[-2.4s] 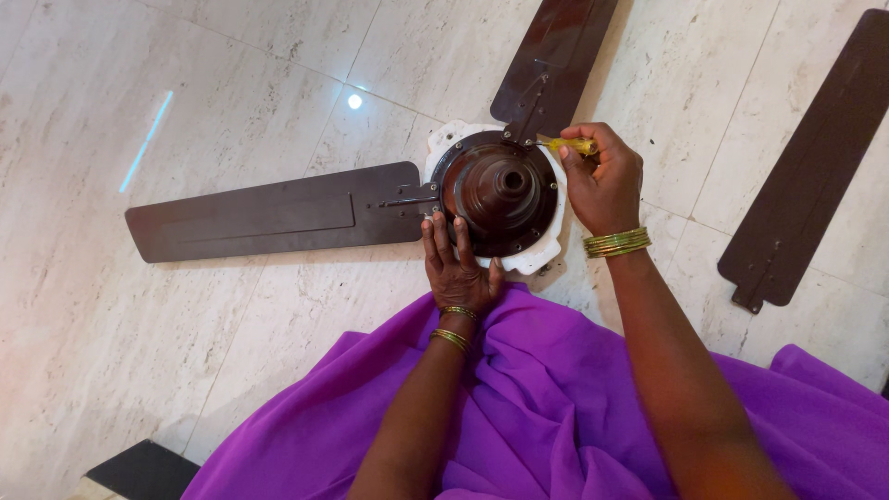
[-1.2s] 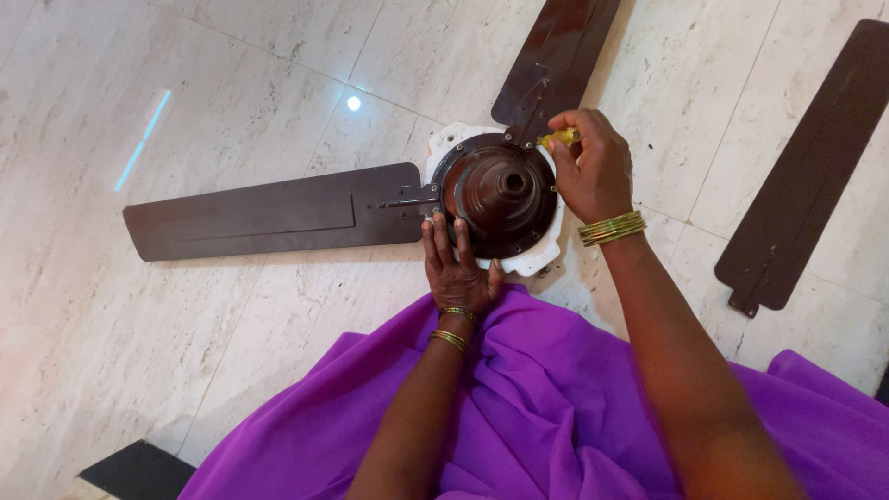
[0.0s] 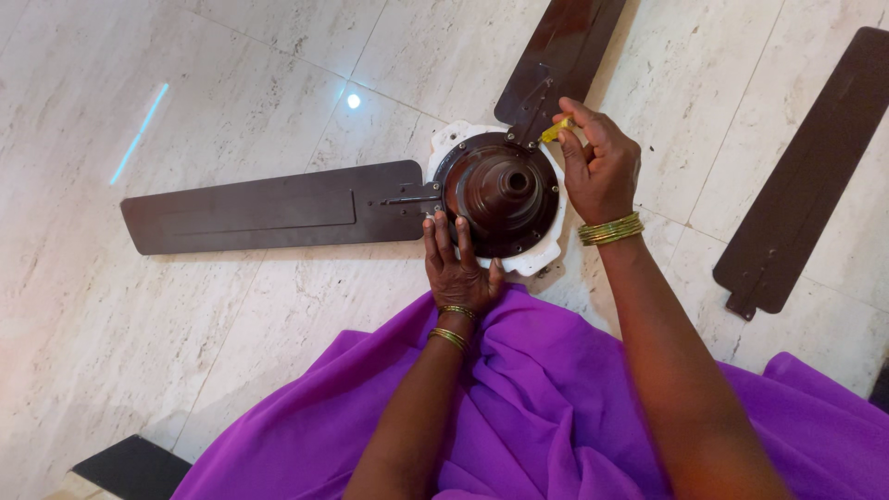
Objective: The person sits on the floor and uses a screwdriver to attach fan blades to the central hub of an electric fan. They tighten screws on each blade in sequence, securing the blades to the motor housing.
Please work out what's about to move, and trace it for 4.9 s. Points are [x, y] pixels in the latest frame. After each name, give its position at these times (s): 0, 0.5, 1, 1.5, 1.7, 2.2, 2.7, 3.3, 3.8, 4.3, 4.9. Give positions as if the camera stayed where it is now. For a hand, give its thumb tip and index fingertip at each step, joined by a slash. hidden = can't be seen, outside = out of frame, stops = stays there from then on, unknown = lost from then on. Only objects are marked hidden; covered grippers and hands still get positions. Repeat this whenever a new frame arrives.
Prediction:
yellow-handled screwdriver: [553, 132] [554, 133] [547, 136] [545, 134] [537, 135] [538, 141] [545, 141] [559, 123] [564, 116] [562, 121] [569, 113]
left hand: [495, 257]/[459, 218] [495, 257]/[459, 218] [494, 256]/[458, 217] [494, 257]/[458, 217] [495, 256]/[459, 217] [501, 259]/[463, 219] [501, 256]/[465, 214] [511, 295]/[477, 223] [531, 308]/[532, 295] [570, 448]/[567, 442] [564, 477]/[558, 448]
right hand: [562, 127]/[566, 93] [573, 130]/[568, 90] [559, 128]/[558, 94] [556, 130]/[556, 98] [540, 130]/[543, 112] [536, 130]/[545, 124] [543, 136]/[554, 130] [554, 118]/[566, 116] [558, 111]/[568, 109] [558, 116]/[568, 111] [566, 107]/[575, 102]

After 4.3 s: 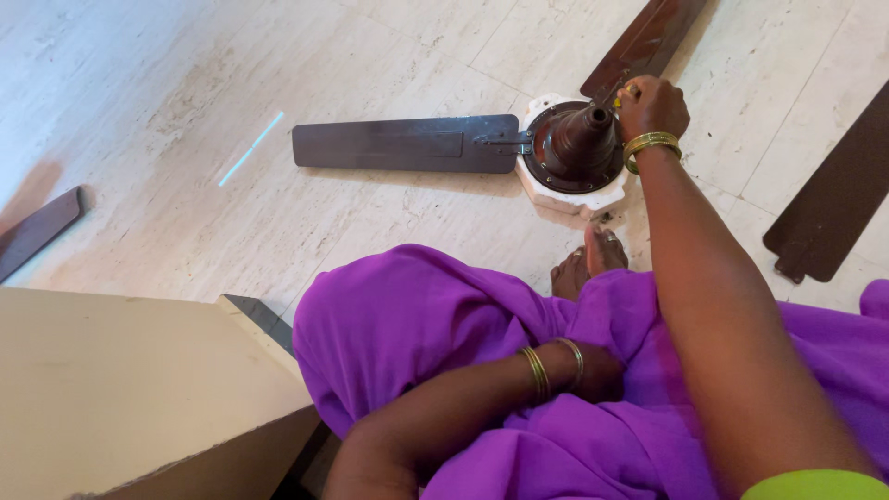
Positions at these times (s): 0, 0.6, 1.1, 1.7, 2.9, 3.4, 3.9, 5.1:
yellow-handled screwdriver: [622, 97] [628, 91] [635, 90] [646, 76] [613, 86] [619, 85] [614, 93] [617, 102]
left hand: [608, 404]/[606, 402] [596, 384]/[594, 363] [584, 372]/[587, 365] [584, 373]/[594, 360] [626, 319]/[621, 312] [600, 301]/[596, 293] [597, 292]/[593, 290] [575, 181]/[582, 115]
right hand: [618, 93]/[628, 90] [626, 85]/[634, 82] [635, 83]/[645, 82] [640, 77]/[648, 77] [605, 85]/[618, 80] [613, 83]/[622, 77] [611, 90]/[618, 87] [620, 100]/[635, 59]

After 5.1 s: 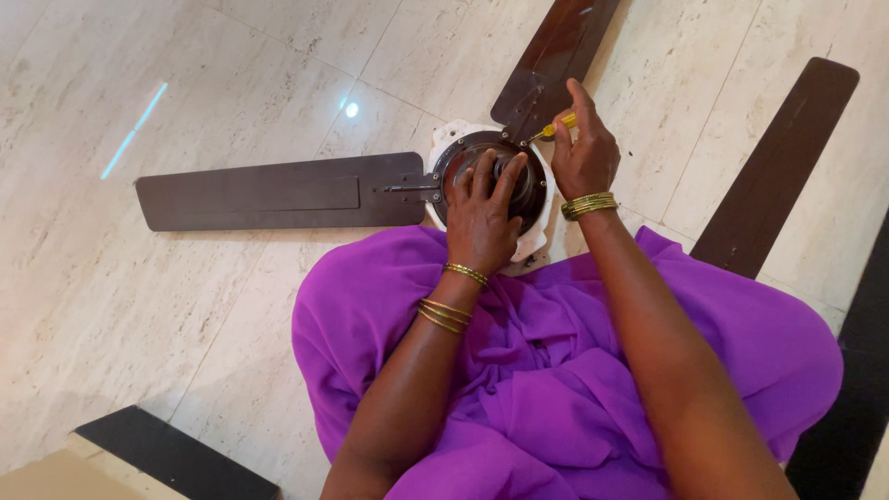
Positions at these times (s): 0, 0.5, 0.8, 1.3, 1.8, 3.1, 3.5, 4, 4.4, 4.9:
right hand: [558, 123]/[575, 79] [559, 123]/[560, 91] [552, 117]/[558, 76] [562, 113]/[565, 79] [563, 117]/[567, 86] [548, 127]/[550, 107] [549, 128]/[557, 110] [557, 130]/[563, 99] [559, 128]/[557, 100] [560, 129]/[563, 104]

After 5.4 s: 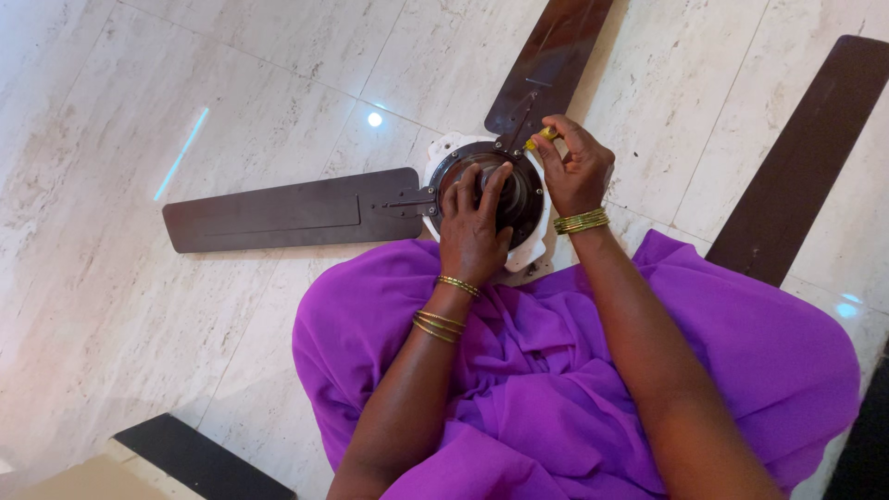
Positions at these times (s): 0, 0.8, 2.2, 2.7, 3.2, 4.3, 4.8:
right hand: [536, 133]/[547, 115] [536, 133]/[530, 104] [535, 136]/[533, 112] [523, 143]/[532, 123] [548, 129]/[559, 97] [531, 135]/[535, 113] [523, 140]/[532, 123]

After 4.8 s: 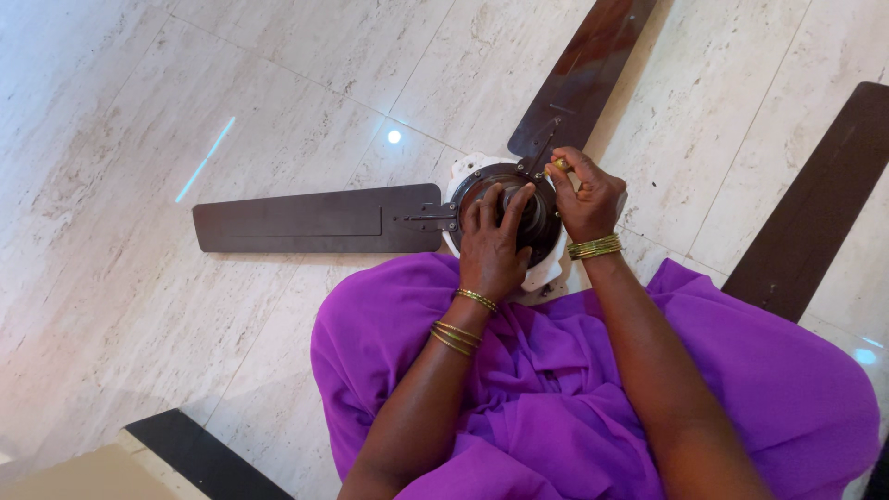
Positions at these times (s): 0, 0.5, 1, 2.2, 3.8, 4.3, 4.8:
yellow-handled screwdriver: [558, 165] [564, 161] [556, 165] [551, 169] [631, 199] [576, 240] [571, 232]
brown ceiling fan with two blades attached: [506, 217] [506, 217] [506, 217] [506, 217] [506, 217] [522, 198] [522, 193]
white foam base: [506, 225] [506, 225] [506, 225] [506, 225] [506, 225] [520, 219] [519, 210]
left hand: [526, 252]/[530, 186] [527, 253]/[531, 186] [529, 254]/[533, 187] [534, 252]/[537, 186] outside [516, 256]/[517, 165] [522, 236]/[510, 156]
right hand: [549, 165]/[559, 150] [573, 160]/[579, 123] [557, 164]/[557, 148] [542, 167]/[555, 161] [627, 190]/[623, 189] [540, 270]/[584, 200] [529, 269]/[587, 195]

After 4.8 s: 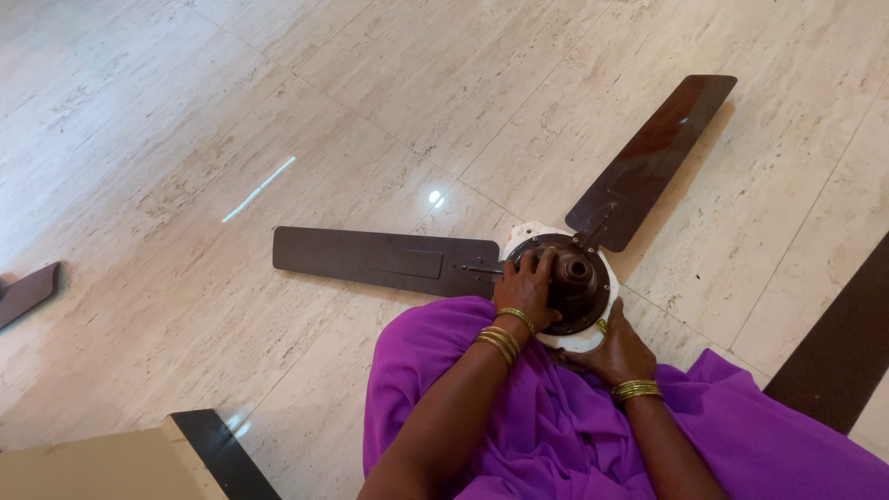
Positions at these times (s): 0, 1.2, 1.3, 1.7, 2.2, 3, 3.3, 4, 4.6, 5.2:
yellow-handled screwdriver: [603, 326] [636, 299] [639, 297] [864, 314] outside hidden hidden [854, 362] [862, 360] [851, 366]
brown ceiling fan with two blades attached: [561, 281] [572, 260] [572, 263] [572, 265] [568, 261] [567, 274] [567, 272] [568, 251] [573, 252] [567, 246]
white foam base: [560, 289] [571, 271] stops
single brown fan blade: [842, 340] [842, 340] [842, 340] [842, 340] outside [888, 338] [887, 332] [874, 304] outside outside
left hand: [556, 320]/[553, 247] [582, 295]/[557, 221] [583, 297]/[554, 223] [580, 301]/[546, 227] [576, 297]/[547, 225] [573, 308]/[549, 238] [572, 308]/[546, 239] [591, 317]/[533, 239] [596, 315]/[547, 235] [604, 313]/[540, 236]
right hand: [560, 355]/[621, 295] [593, 333]/[636, 271] [601, 337]/[636, 269] [835, 320]/[861, 334] [839, 407]/outside [776, 372]/[833, 394] [789, 385]/[850, 395] [783, 361]/[840, 381] [787, 354]/[851, 371] [786, 366]/[849, 380]

